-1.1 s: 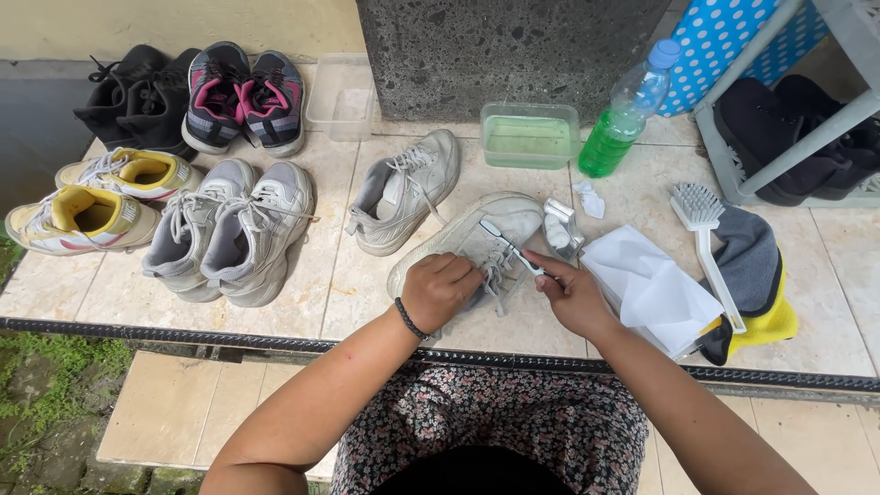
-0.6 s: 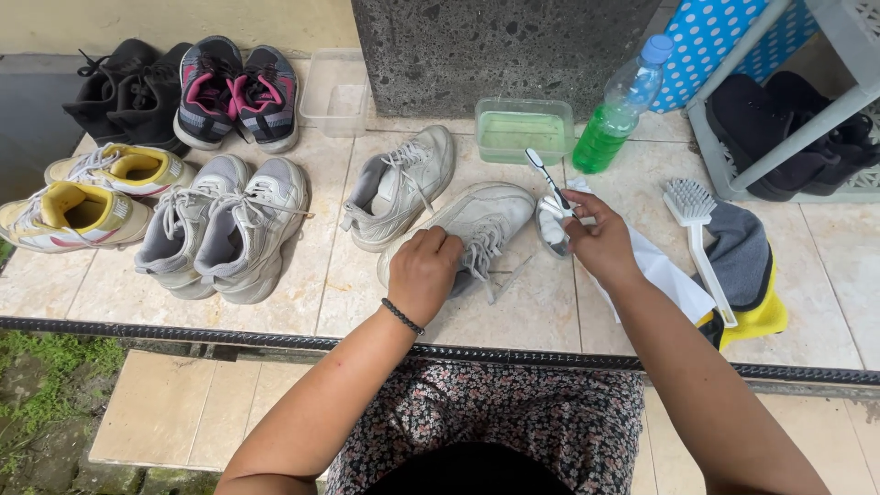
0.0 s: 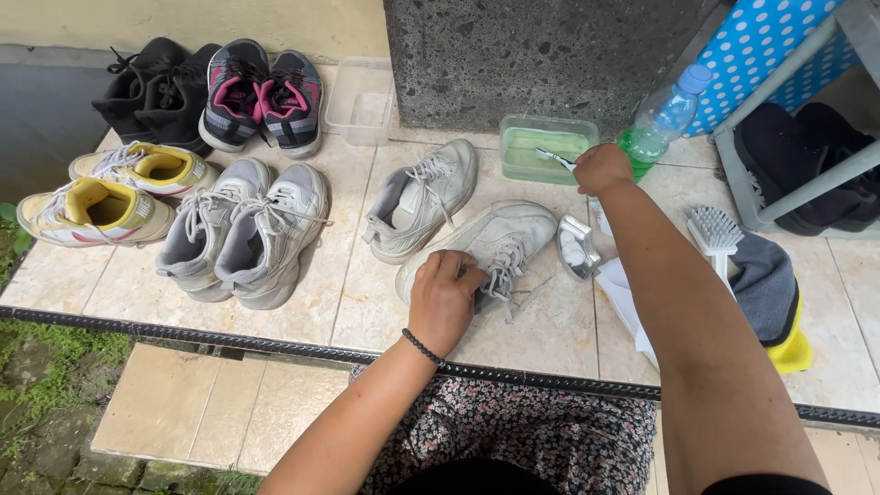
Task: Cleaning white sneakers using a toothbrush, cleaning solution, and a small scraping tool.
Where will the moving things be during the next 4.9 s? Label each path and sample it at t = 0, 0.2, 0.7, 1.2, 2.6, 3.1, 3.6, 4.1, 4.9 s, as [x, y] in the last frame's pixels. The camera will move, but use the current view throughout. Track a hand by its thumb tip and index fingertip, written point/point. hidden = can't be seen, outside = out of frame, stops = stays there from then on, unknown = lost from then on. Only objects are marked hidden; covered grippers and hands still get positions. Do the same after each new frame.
black and white toothbrush: [561, 161] [567, 151] [517, 267] [535, 255] [528, 285] [513, 296] [519, 307] [513, 312] [524, 320]
dirty white sneaker: [481, 250] [481, 254] [480, 255] [485, 259] [489, 260] [491, 265] [500, 278] stops
left hand: [471, 273]/[480, 281] [461, 274]/[472, 278] [463, 266]/[467, 274] [472, 280]/[473, 279] [466, 279]/[467, 246] [456, 292]/[451, 275] [465, 304]/[452, 303] [473, 306]/[460, 308] [473, 300]/[459, 308]
right hand: [583, 171]/[573, 169] [590, 171]/[585, 164] [553, 295]/[548, 280] [560, 291]/[556, 281] [554, 317]/[551, 306] [540, 332]/[536, 320] [552, 331]/[547, 320] [546, 340]/[543, 329] [552, 354]/[549, 341]

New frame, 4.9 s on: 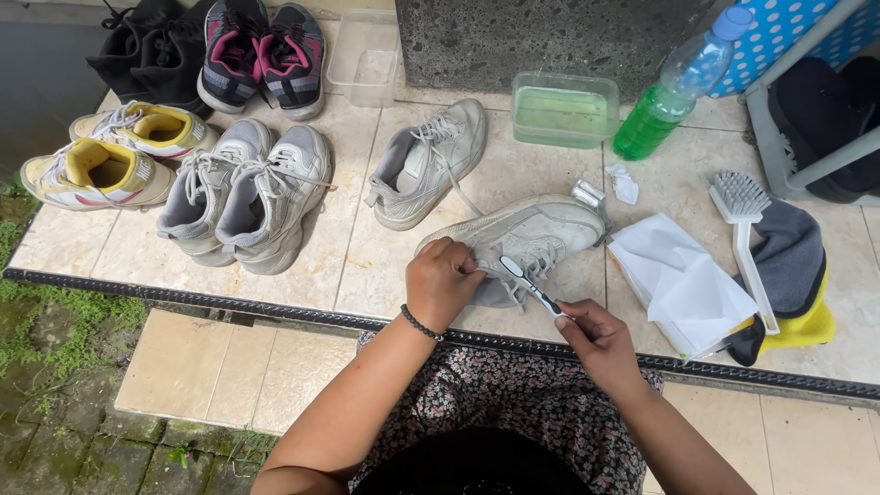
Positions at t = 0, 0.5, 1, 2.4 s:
black and white toothbrush: [531, 286] [545, 262] [557, 253] [564, 254]
left hand: [478, 265]/[464, 272] [474, 263]/[465, 272] [477, 261]/[473, 255] [498, 255]/[502, 249]
right hand: [559, 321]/[556, 308] [564, 305]/[561, 296] [576, 293]/[575, 281] [586, 293]/[583, 282]

